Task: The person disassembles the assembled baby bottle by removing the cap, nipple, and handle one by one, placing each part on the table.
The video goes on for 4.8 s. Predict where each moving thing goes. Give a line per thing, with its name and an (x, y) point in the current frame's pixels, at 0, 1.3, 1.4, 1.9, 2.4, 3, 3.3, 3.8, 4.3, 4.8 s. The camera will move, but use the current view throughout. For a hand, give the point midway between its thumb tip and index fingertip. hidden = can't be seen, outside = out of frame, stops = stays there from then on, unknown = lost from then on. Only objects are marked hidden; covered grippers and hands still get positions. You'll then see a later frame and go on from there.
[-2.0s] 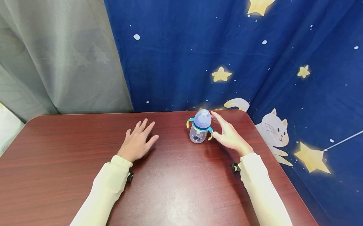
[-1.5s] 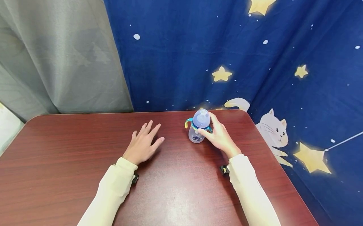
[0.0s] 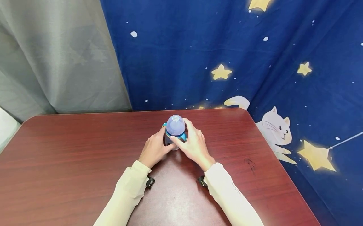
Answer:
clear baby bottle body: (171, 140) (166, 139) (165, 139) (159, 136) (155, 134) (154, 133) (154, 134) (154, 134) (155, 135) (160, 139)
translucent dome cap: (176, 124) (177, 127) (178, 126) (183, 124) (180, 129) (176, 143) (176, 148) (177, 149) (179, 153) (179, 153)
blue nipple collar with straw: (175, 133) (171, 135) (171, 134) (167, 126) (160, 122) (158, 120) (158, 120) (158, 119) (159, 121) (169, 130)
turquoise handle ring with yellow tips: (175, 136) (171, 137) (171, 138) (164, 132) (159, 129) (157, 126) (157, 127) (157, 127) (158, 128) (165, 136)
left hand: (170, 136) (169, 137) (168, 137) (161, 132) (155, 129) (153, 127) (153, 127) (152, 127) (154, 128) (163, 136)
right hand: (173, 128) (175, 126) (176, 125) (181, 123) (178, 128) (173, 142) (172, 145) (173, 149) (174, 137) (171, 128)

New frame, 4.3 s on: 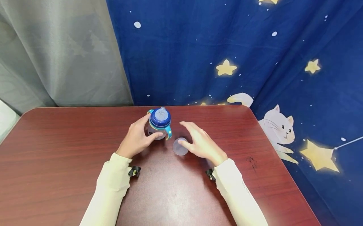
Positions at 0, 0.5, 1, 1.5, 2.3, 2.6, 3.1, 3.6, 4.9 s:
clear baby bottle body: (157, 131) (162, 135) (163, 139) (164, 139) (166, 142) (163, 138) (162, 138) (162, 139) (160, 136)
blue nipple collar with straw: (161, 117) (171, 126) (175, 131) (175, 130) (178, 135) (175, 129) (176, 129) (175, 130) (171, 126)
turquoise handle ring with yellow tips: (160, 124) (167, 132) (170, 136) (170, 136) (172, 140) (169, 134) (169, 134) (169, 135) (166, 132)
left hand: (156, 124) (165, 132) (168, 137) (168, 136) (169, 140) (167, 135) (166, 135) (167, 136) (162, 132)
right hand: (176, 134) (174, 125) (172, 131) (170, 130) (172, 134) (174, 126) (170, 131) (170, 131) (171, 128)

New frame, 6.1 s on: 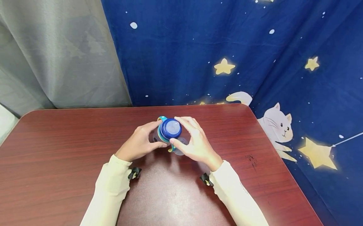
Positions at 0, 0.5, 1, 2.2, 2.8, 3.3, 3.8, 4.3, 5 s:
clear baby bottle body: (161, 136) (162, 138) (161, 137) (162, 138) (163, 137) (162, 136) (162, 136) (164, 128) (163, 127)
blue nipple collar with straw: (172, 128) (173, 131) (174, 130) (180, 126) (189, 120) (195, 118) (201, 117) (207, 109) (206, 110)
turquoise handle ring with yellow tips: (167, 133) (168, 135) (168, 134) (169, 134) (170, 134) (170, 134) (168, 133) (170, 126) (168, 125)
left hand: (164, 134) (165, 137) (165, 135) (166, 136) (166, 136) (165, 136) (163, 135) (165, 128) (163, 126)
right hand: (169, 130) (170, 131) (168, 128) (174, 125) (184, 119) (191, 116) (196, 115) (203, 108) (201, 109)

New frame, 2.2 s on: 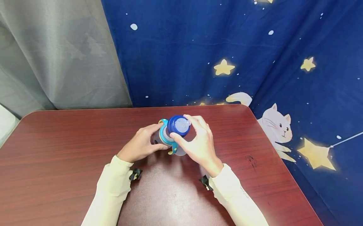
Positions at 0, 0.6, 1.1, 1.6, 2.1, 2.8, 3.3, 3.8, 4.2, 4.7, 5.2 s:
clear baby bottle body: (162, 137) (163, 137) (162, 136) (162, 136) (164, 128) stops
blue nipple collar with straw: (179, 126) (189, 119) (193, 117) (199, 117) (205, 103) (205, 105) (200, 112) (197, 118) (198, 121) (198, 125) (196, 127)
turquoise handle ring with yellow tips: (168, 134) (170, 134) (169, 134) (168, 133) (170, 126) (168, 125) stops
left hand: (166, 136) (165, 136) (165, 136) (163, 135) (165, 128) (163, 126) stops
right hand: (174, 125) (184, 119) (190, 116) (196, 115) (203, 108) (201, 109) (196, 116) (193, 122) (195, 124) (195, 127) (193, 129)

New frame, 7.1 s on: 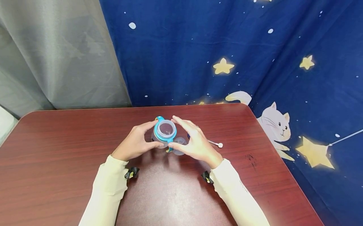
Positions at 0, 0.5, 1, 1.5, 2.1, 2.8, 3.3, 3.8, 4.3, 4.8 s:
turquoise handle ring with yellow tips: (165, 131) (167, 132) (167, 133) (168, 133) (168, 133) (174, 127) (184, 120) (187, 119) (184, 121) (178, 125)
right hand: (168, 131) (166, 131) (168, 131) (166, 132) (168, 133) (175, 128) (186, 122) (188, 120) (183, 122) (175, 124)

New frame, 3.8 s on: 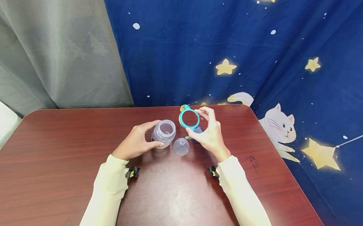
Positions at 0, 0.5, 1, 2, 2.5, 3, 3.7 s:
turquoise handle ring with yellow tips: (189, 119) (186, 121) (180, 125) (177, 129) (177, 131) stops
right hand: (190, 120) (185, 122) (177, 124) (169, 130) (168, 131) (169, 122) (163, 130)

